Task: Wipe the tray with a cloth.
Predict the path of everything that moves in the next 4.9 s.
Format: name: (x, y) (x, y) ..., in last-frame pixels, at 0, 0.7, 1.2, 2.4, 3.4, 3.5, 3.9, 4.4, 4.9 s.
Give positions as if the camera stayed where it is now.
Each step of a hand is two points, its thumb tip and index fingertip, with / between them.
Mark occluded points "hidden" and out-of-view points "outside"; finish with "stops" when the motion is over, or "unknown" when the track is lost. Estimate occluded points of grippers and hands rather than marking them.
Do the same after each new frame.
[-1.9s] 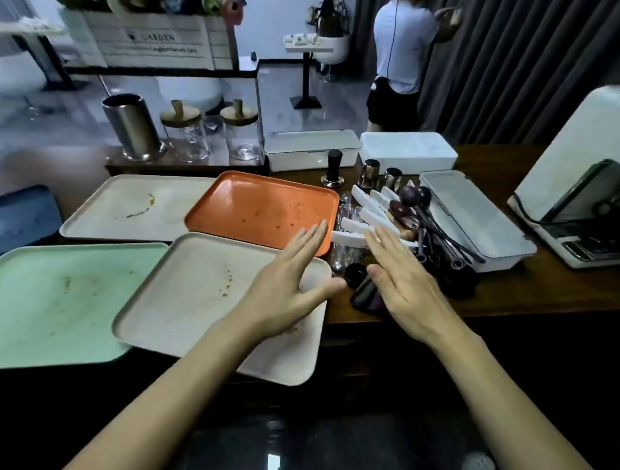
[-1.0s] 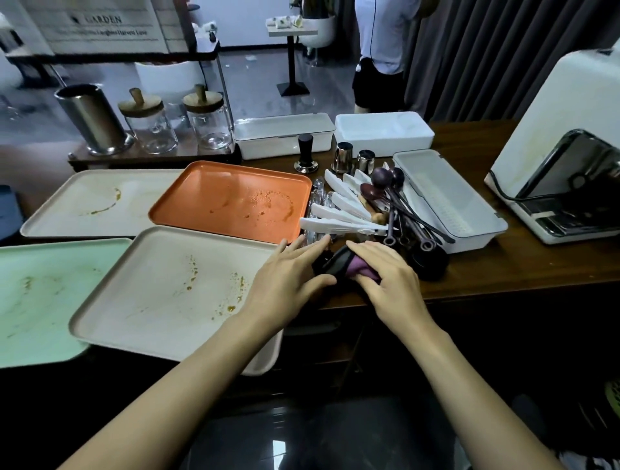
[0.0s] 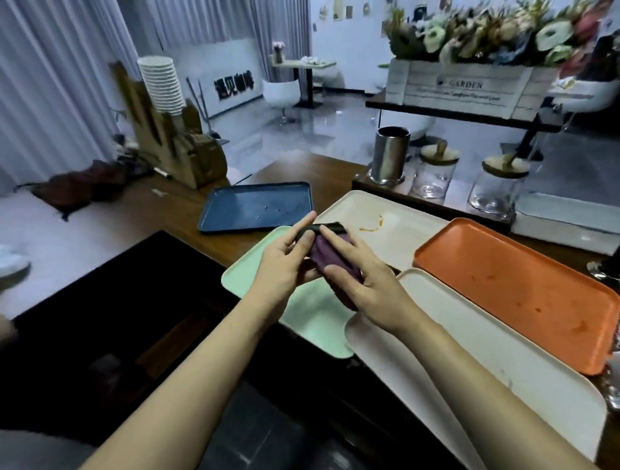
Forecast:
purple and black cloth: (329, 252) (275, 206) (235, 206) (223, 215) (214, 210) (220, 210) (251, 202) (225, 209) (270, 197)
dark blue tray: (257, 206) (257, 206) (282, 222) (284, 222) (279, 211) (279, 211) (275, 213) (276, 213) (270, 214)
left hand: (312, 235)/(317, 216) (232, 206)/(233, 189) (227, 214)/(209, 197) (224, 219)/(206, 195) (222, 219)/(204, 192) (222, 219)/(203, 193) (224, 220)/(204, 192) (224, 221)/(204, 192) (223, 211)/(209, 193)
right hand: (327, 266)/(323, 228) (274, 203)/(268, 186) (235, 210)/(230, 201) (229, 221)/(219, 214) (218, 215)/(208, 208) (227, 215)/(218, 208) (255, 209)/(250, 201) (230, 215)/(223, 208) (272, 205)/(270, 190)

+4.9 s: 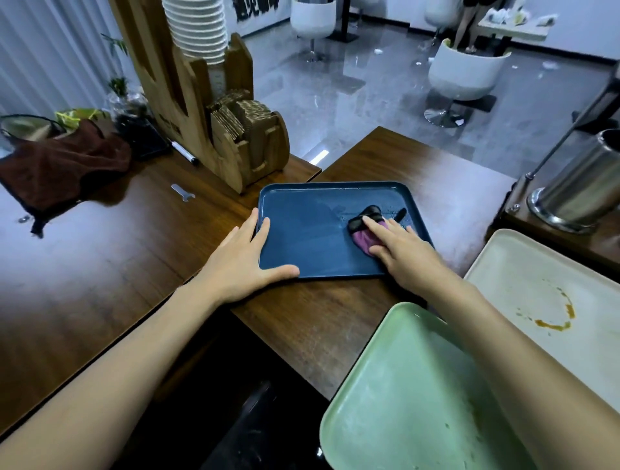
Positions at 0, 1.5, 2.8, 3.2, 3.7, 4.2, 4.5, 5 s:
purple and black cloth: (371, 233) (357, 193) (372, 211) (382, 213) (387, 203) (335, 234) (316, 236) (394, 232)
left hand: (301, 264)/(266, 211) (299, 255)/(273, 202) (320, 244)/(309, 201) (320, 246)/(312, 204) (320, 243)/(310, 201) (308, 226)/(309, 204) (299, 223)/(304, 205) (304, 222)/(305, 205)
right hand: (371, 245)/(365, 215) (360, 207)/(356, 195) (350, 229)/(373, 211) (361, 229)/(384, 205) (363, 216)/(389, 196) (304, 252)/(332, 224) (283, 255)/(313, 226) (363, 246)/(397, 221)

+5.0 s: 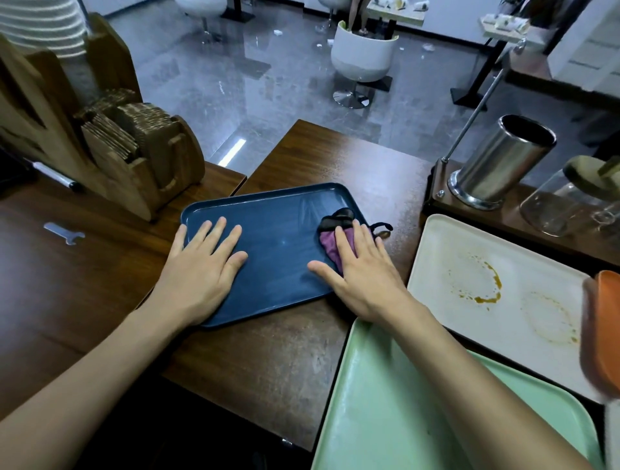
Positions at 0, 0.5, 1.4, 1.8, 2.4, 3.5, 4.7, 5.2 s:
purple and black cloth: (340, 239) (321, 194) (309, 194) (309, 195) (202, 229) (332, 213) (418, 375) (415, 432)
dark blue tray: (281, 252) (282, 252) (280, 252) (278, 250) (287, 248) (273, 253) (279, 232) (279, 232)
mint green tray: (436, 412) (436, 412) (436, 412) (436, 412) (436, 412) (436, 412) (436, 412) outside
left hand: (240, 248)/(236, 222) (242, 252)/(238, 222) (204, 259)/(189, 221) (221, 318)/(186, 226) (223, 317)/(178, 222) (221, 318)/(196, 231) outside/(349, 375) outside/(334, 413)
right hand: (312, 263)/(339, 224) (300, 203)/(320, 185) (306, 207)/(309, 187) (307, 208)/(309, 187) (205, 246)/(190, 225) (332, 232)/(329, 204) (445, 396)/(417, 354) (437, 449)/(404, 405)

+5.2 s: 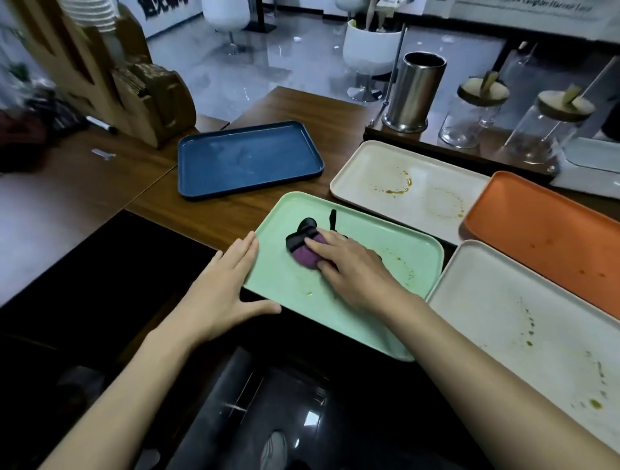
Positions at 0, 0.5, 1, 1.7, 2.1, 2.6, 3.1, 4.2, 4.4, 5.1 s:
purple and black cloth: (309, 247) (272, 220) (237, 221) (263, 200) (248, 203) (225, 223) (264, 182) (225, 228) (252, 201) (248, 213)
mint green tray: (341, 271) (319, 248) (318, 241) (313, 248) (317, 245) (321, 246) (322, 252) (319, 243) (317, 249) (317, 252)
left hand: (283, 307)/(255, 233) (248, 268)/(222, 206) (245, 256)/(211, 199) (241, 250)/(209, 200) stops
right hand: (321, 255)/(304, 233) (281, 229)/(269, 209) (241, 236)/(230, 214) (274, 209)/(261, 193) (251, 212)/(245, 200) (226, 227)/(221, 230) (263, 185)/(262, 180) (227, 235)/(222, 223) (251, 211)/(250, 197) (249, 225)/(246, 208)

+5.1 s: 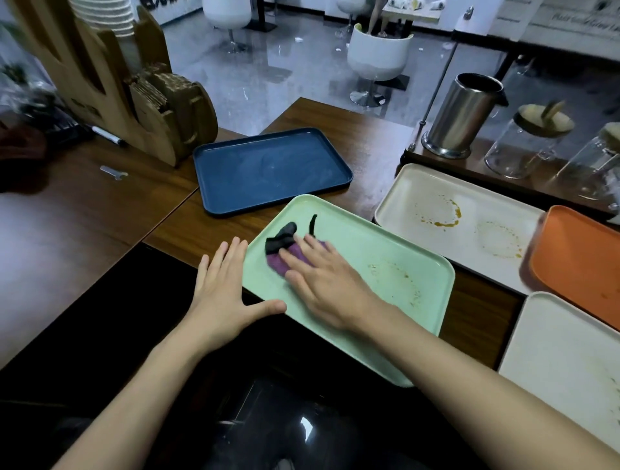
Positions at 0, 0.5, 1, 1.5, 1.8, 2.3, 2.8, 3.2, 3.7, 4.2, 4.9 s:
purple and black cloth: (288, 253) (281, 279) (337, 229) (264, 273) (314, 285) (380, 252) (299, 288) (312, 262) (361, 233) (365, 307) (345, 311)
mint green tray: (349, 284) (347, 282) (350, 284) (351, 282) (349, 282) (352, 281) (353, 281) (353, 280) (354, 282) (344, 276) (338, 275)
left hand: (285, 302)/(243, 236) (285, 299)/(244, 234) (286, 301)/(243, 236) (279, 294)/(243, 236) (287, 302)/(242, 235) (296, 303)/(265, 232) (304, 312)/(272, 242) stops
right hand: (291, 268)/(283, 244) (284, 308)/(277, 271) (343, 244)/(335, 220) (268, 288)/(255, 266) (320, 304)/(307, 275) (383, 269)/(375, 244) (298, 311)/(292, 282) (314, 280)/(308, 254) (356, 250)/(356, 229) (347, 338)/(362, 287) (317, 342)/(342, 293)

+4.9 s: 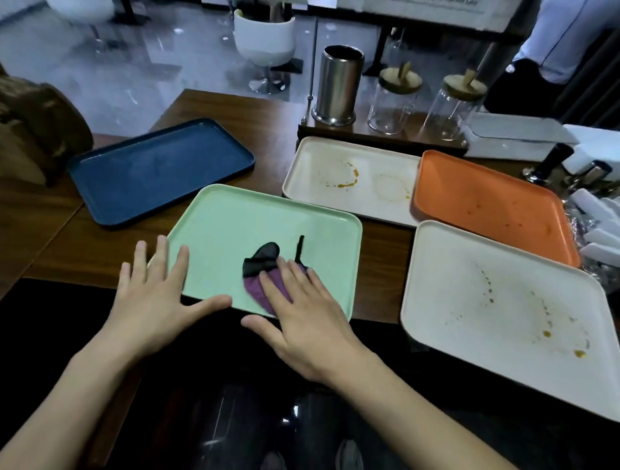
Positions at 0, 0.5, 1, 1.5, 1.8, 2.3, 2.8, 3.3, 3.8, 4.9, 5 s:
purple and black cloth: (268, 281) (326, 227) (240, 202) (193, 268) (260, 276) (261, 271) (300, 212) (368, 181) (379, 181) (308, 154) (291, 156)
mint green tray: (262, 254) (262, 255) (275, 256) (276, 253) (273, 252) (241, 252) stops
cream tray with ring stains: (356, 179) (356, 179) (356, 179) (356, 179) (356, 179) (356, 179) (356, 179) (356, 179) (356, 180) (340, 187) (342, 187)
left hand: (229, 295)/(182, 240) (230, 295)/(184, 241) (231, 298)/(180, 241) (215, 290)/(158, 225) (229, 298)/(165, 234) (187, 294)/(133, 247) (264, 236)/(233, 186) (300, 181)/(298, 167) (285, 188)/(290, 191) (278, 199)/(271, 152) (279, 200)/(269, 155)
right hand: (246, 316)/(264, 267) (294, 244)/(327, 215) (235, 217)/(238, 197) (195, 281)/(184, 264) (264, 297)/(258, 266) (264, 291)/(256, 260) (303, 229)/(295, 197) (371, 191)/(364, 173) (381, 190)/(378, 172) (314, 163)/(312, 148) (297, 165)/(296, 156)

